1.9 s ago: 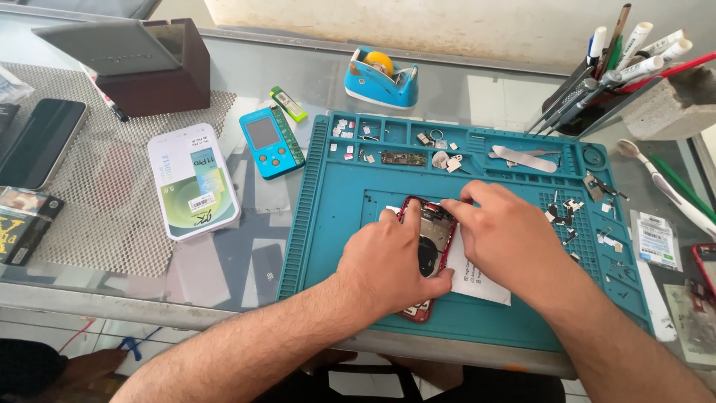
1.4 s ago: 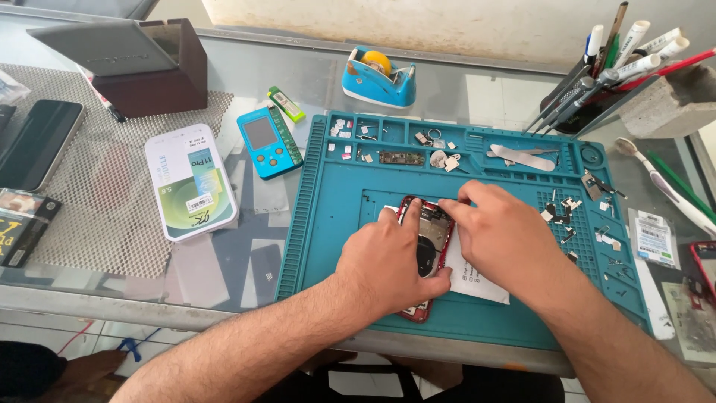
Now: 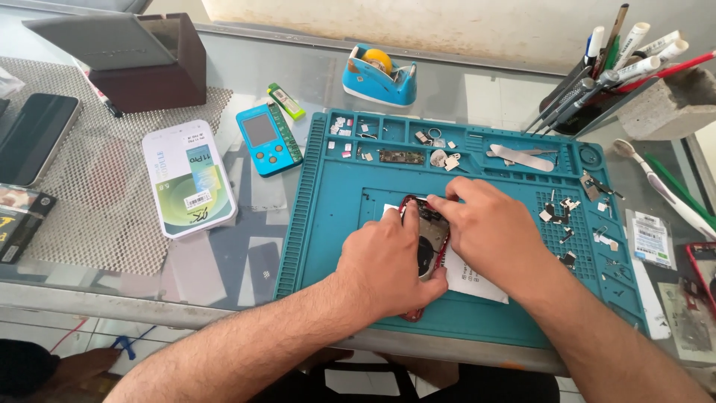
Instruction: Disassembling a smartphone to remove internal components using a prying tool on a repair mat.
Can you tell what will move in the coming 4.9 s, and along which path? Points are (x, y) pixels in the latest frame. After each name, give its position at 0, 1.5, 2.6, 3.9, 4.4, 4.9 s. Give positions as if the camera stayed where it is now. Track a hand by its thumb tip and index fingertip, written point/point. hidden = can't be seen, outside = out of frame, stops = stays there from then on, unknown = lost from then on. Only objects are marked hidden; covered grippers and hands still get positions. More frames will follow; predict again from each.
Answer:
red smartphone housing: (416, 257) (412, 255) (392, 243) stops
thin metal prying tool: (436, 201) (433, 194) (441, 205) (452, 205) (449, 207) (463, 207)
left hand: (440, 270)/(410, 207) (443, 277)/(408, 246) (399, 275)/(396, 218) (402, 274)/(399, 215) stops
right hand: (456, 209)/(433, 207) (447, 192)/(429, 199) (461, 207)/(443, 214) (466, 211)/(453, 212) (463, 201)/(446, 207) (458, 208)/(449, 208)

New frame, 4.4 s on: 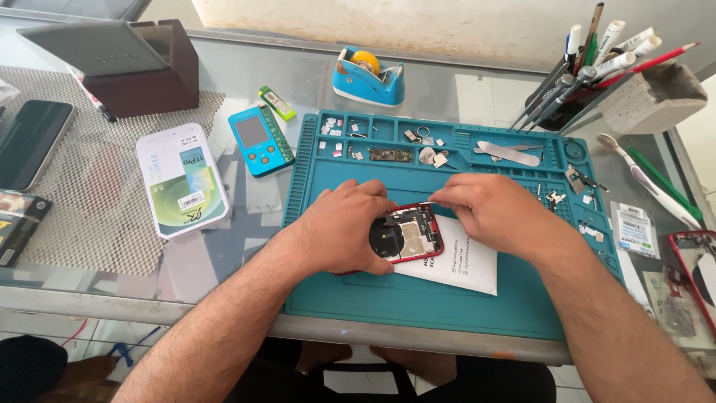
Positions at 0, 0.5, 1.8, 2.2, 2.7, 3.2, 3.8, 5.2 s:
red smartphone housing: (381, 238) (384, 239) (326, 248) (381, 238) (393, 244) (393, 244) (393, 244) (399, 246)
thin metal prying tool: (436, 203) (450, 202) (369, 201) (434, 195) (430, 204) (431, 199) (443, 185) (442, 198)
left hand: (390, 269)/(388, 212) (388, 270)/(390, 212) (334, 281)/(339, 222) (384, 271)/(391, 211) (414, 214)/(419, 203) (397, 197)/(397, 199) (351, 185)/(360, 184) (410, 279)/(391, 207)
right hand: (450, 197)/(434, 203) (445, 203)/(437, 204) (372, 208)/(357, 197) (437, 197)/(429, 195) (434, 207)/(425, 201) (433, 198)/(423, 198) (446, 186)/(439, 183) (455, 211)/(440, 201)

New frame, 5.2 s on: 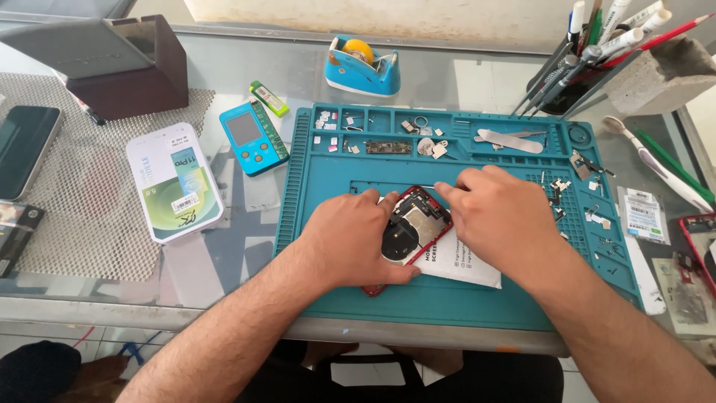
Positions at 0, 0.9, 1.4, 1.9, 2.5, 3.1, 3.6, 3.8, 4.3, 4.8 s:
right hand: (457, 201)/(441, 192) (453, 198)/(438, 197) (450, 190)/(431, 194) (437, 189)/(431, 184) (447, 199)/(437, 198) (451, 198)/(434, 194) (455, 200)/(436, 195) (452, 200)/(432, 194) (444, 187)/(428, 189) (435, 188)/(434, 192)

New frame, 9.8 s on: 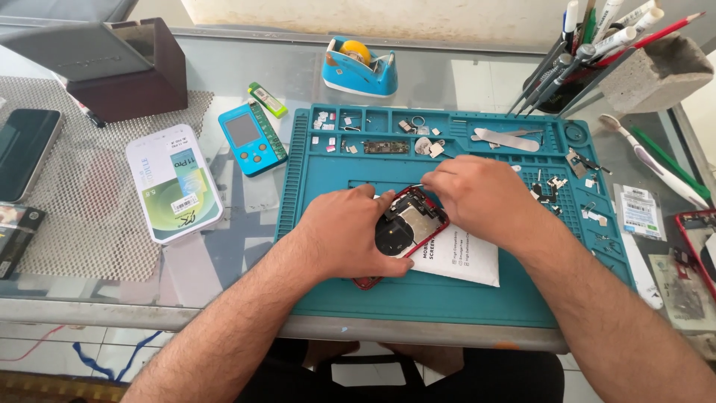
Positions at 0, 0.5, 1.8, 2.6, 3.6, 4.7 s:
red smartphone housing: (395, 236) (396, 236) (408, 232) (408, 232) (406, 227) (406, 226)
thin metal prying tool: (428, 184) (428, 184) (427, 185) (453, 163) (449, 191) (439, 196)
left hand: (412, 265)/(388, 197) (414, 266)/(388, 196) (406, 191)/(407, 188) (353, 177)/(362, 173) (380, 269)/(373, 203) (381, 266)/(378, 204)
right hand: (431, 183)/(430, 190) (436, 185)/(431, 191) (430, 184)/(418, 180) (454, 166)/(447, 160) (453, 196)/(445, 193) (446, 197)/(436, 202)

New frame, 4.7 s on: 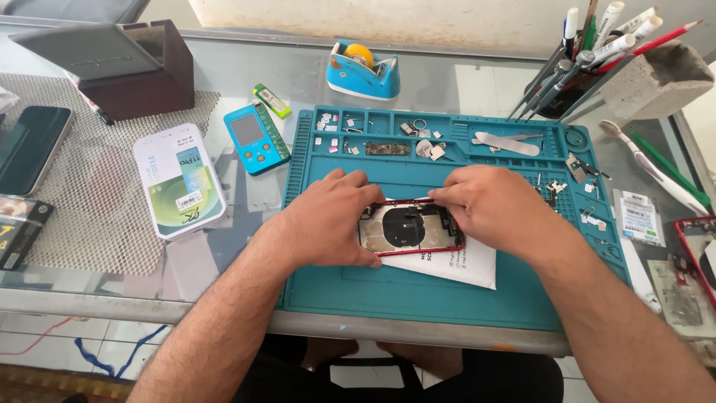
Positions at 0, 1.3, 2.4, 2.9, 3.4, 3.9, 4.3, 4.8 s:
thin metal prying tool: (437, 198) (428, 200) (432, 200) (433, 186) (425, 189) (450, 174) (446, 192) (451, 198)
left hand: (379, 266)/(378, 205) (379, 266)/(380, 205) (378, 265)/(382, 205) (404, 243)/(395, 182) (407, 194)/(410, 190) (375, 182)/(379, 178) (355, 180)/(358, 182) (396, 264)/(389, 189)
right hand: (444, 199)/(435, 204) (434, 198)/(432, 203) (439, 191)/(430, 191) (435, 186)/(425, 183) (426, 192)/(414, 185) (456, 177)/(446, 171) (454, 197)/(449, 194) (460, 205)/(455, 200)

